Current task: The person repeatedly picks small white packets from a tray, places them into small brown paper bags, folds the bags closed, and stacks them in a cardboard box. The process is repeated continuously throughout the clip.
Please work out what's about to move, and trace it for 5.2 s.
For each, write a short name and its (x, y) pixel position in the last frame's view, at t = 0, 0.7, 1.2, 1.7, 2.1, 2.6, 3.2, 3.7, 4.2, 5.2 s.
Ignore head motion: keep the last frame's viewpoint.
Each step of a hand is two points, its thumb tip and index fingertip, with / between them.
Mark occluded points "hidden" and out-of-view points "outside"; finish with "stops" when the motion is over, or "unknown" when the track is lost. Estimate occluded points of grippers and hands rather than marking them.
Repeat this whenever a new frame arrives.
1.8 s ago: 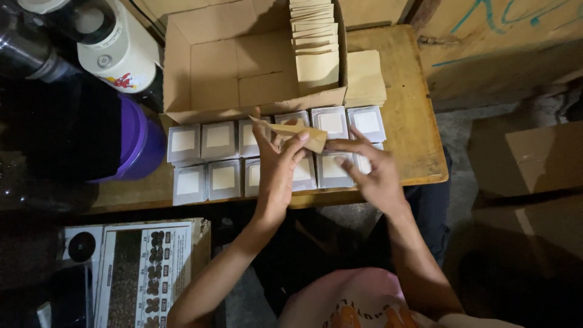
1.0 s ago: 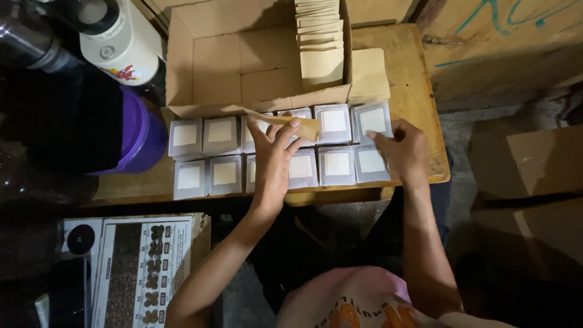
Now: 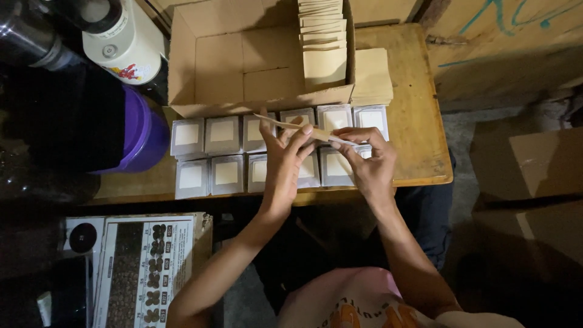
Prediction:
small brown paper bag: (295, 128) (299, 130) (307, 129) (324, 137) (335, 130) (329, 53) (328, 75) (326, 70) stops
small brown paper bag: (372, 74) (372, 74) (372, 74) (372, 74) (372, 74) (372, 74) (372, 74) (372, 74) (372, 74) (344, 122)
left hand: (311, 125)/(262, 110) (312, 123)/(269, 114) (311, 117)/(270, 111) (327, 140)/(324, 140) (315, 127)/(314, 122) (306, 57)/(304, 50) (304, 82)/(311, 86) (305, 77)/(302, 64) (294, 97)/(299, 81) (317, 125)/(316, 128)
right hand: (329, 143)/(341, 136) (335, 144)/(333, 138) (332, 145)/(341, 143) (348, 139)/(345, 133) (360, 118)/(370, 111) (358, 27)/(360, 32) (357, 64)/(354, 58) (363, 55)/(368, 47) (384, 78)/(402, 70) (369, 113)/(377, 104)

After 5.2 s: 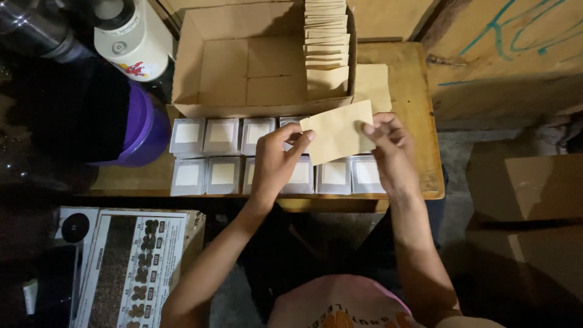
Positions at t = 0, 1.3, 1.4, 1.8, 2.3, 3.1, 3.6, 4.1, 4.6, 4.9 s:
small brown paper bag: (338, 132) (320, 144) (320, 144) (319, 146) (323, 144) (329, 132) (301, 137) (301, 137) (295, 135) (293, 134)
left hand: (313, 133)/(311, 136) (291, 136)/(288, 140) (292, 137)/(288, 140) (299, 140)/(294, 143) (296, 136)/(294, 141) (295, 121)/(264, 100) (321, 150)/(277, 108) (316, 146)/(275, 110) (309, 139)/(271, 108) (305, 135)/(268, 107)
right hand: (363, 125)/(371, 118) (345, 150)/(361, 138) (347, 150)/(360, 136) (341, 147)/(342, 151) (346, 146)/(344, 148) (332, 167)/(334, 132) (310, 182)/(304, 148) (324, 174)/(326, 147) (361, 185)/(391, 170) (369, 187)/(397, 171)

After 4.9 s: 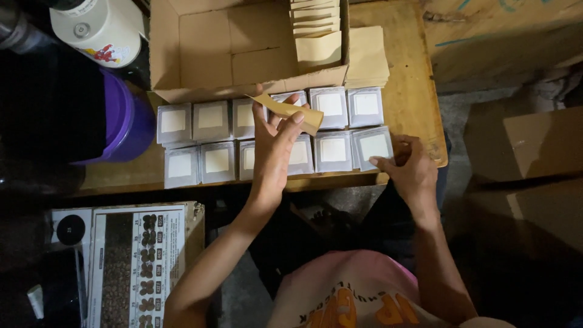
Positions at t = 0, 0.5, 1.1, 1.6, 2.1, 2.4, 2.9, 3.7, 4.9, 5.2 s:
small brown paper bag: (289, 112) (291, 114) (294, 117) (290, 114) (301, 121) (293, 117) outside outside outside outside
small white packet: (373, 147) (380, 145) (337, 139) (326, 131) hidden hidden hidden hidden hidden hidden
left hand: (302, 112)/(258, 85) (296, 114)/(268, 94) (312, 122)/(262, 92) (304, 109)/(258, 95) (303, 115)/(270, 99) (282, 114)/(280, 103) outside outside outside outside
right hand: (372, 161)/(400, 142) (364, 146)/(379, 139) (336, 137)/(338, 128) (330, 133)/(336, 124) (317, 136)/(328, 102) (314, 126)/(320, 119) outside outside outside outside

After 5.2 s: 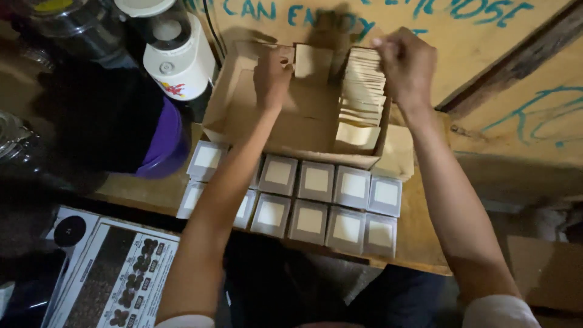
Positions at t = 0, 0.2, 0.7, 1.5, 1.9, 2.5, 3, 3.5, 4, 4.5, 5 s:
small brown paper bag: (396, 150) (396, 150) (396, 150) (406, 203) (367, 218) (355, 215) (343, 215) (352, 214) (362, 225) (364, 236) (397, 229)
left hand: (290, 65)/(290, 58) (310, 93)/(304, 78) (318, 175)/(324, 165) (370, 229)/(365, 211) (343, 221)/(336, 224) (329, 212)/(311, 228) (317, 201)/(308, 218) (328, 209)/(307, 225) (344, 230)/(321, 230) (343, 225)/(321, 245) (365, 243)/(358, 206)
right hand: (382, 42)/(377, 53) (439, 94)/(449, 90) (404, 168)/(421, 163) (395, 233)/(400, 218) (409, 233)/(422, 210) (382, 226)/(403, 217) (380, 231)/(380, 226) (380, 227)/(377, 220) (394, 232)/(377, 225) (400, 247)/(388, 241) (422, 263)/(423, 242)

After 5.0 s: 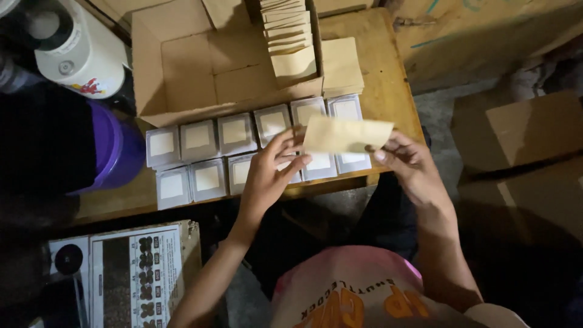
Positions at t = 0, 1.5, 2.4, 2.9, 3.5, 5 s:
small brown paper bag: (347, 136) (298, 117) (295, 125) (309, 124) (311, 127) (313, 109)
small white packet: (353, 159) (353, 159) (370, 136) (365, 136) (352, 138) hidden
left hand: (312, 158)/(298, 128) (301, 123)/(261, 113) (302, 131)/(263, 124) (321, 128)/(271, 119) (316, 130)/(278, 123) (297, 108)/(295, 105)
right hand: (374, 155)/(371, 137) (347, 160)/(371, 127) (367, 138)/(372, 127) (356, 132)/(353, 126) (349, 136)/(350, 128) (340, 104)/(346, 102)

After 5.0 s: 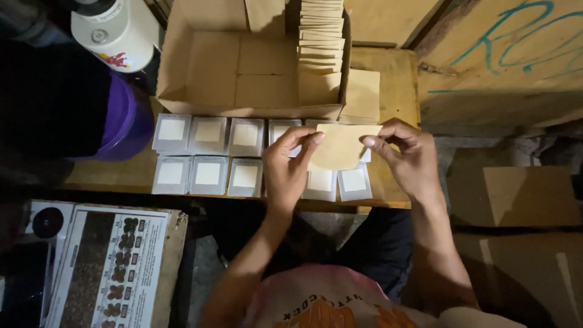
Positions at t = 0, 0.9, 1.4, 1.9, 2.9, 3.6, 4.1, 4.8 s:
small brown paper bag: (341, 146) (273, 73) (253, 2) (256, 12) (253, 7) (264, 11) stops
small brown paper bag: (363, 94) (363, 94) (363, 94) (363, 94) (363, 94) (363, 94) (371, 93) (340, 151)
left hand: (321, 137)/(320, 133) (252, 54)/(252, 44) outside (227, 16)/(222, 8) (222, 4)/outside (250, 41)/(257, 63) (271, 104)/(277, 118) (320, 155)/(314, 170)
right hand: (362, 141)/(368, 141) (311, 57)/(315, 57) outside outside outside (381, 92)/(388, 89) (386, 102)/(392, 98) (370, 143)/(373, 140)

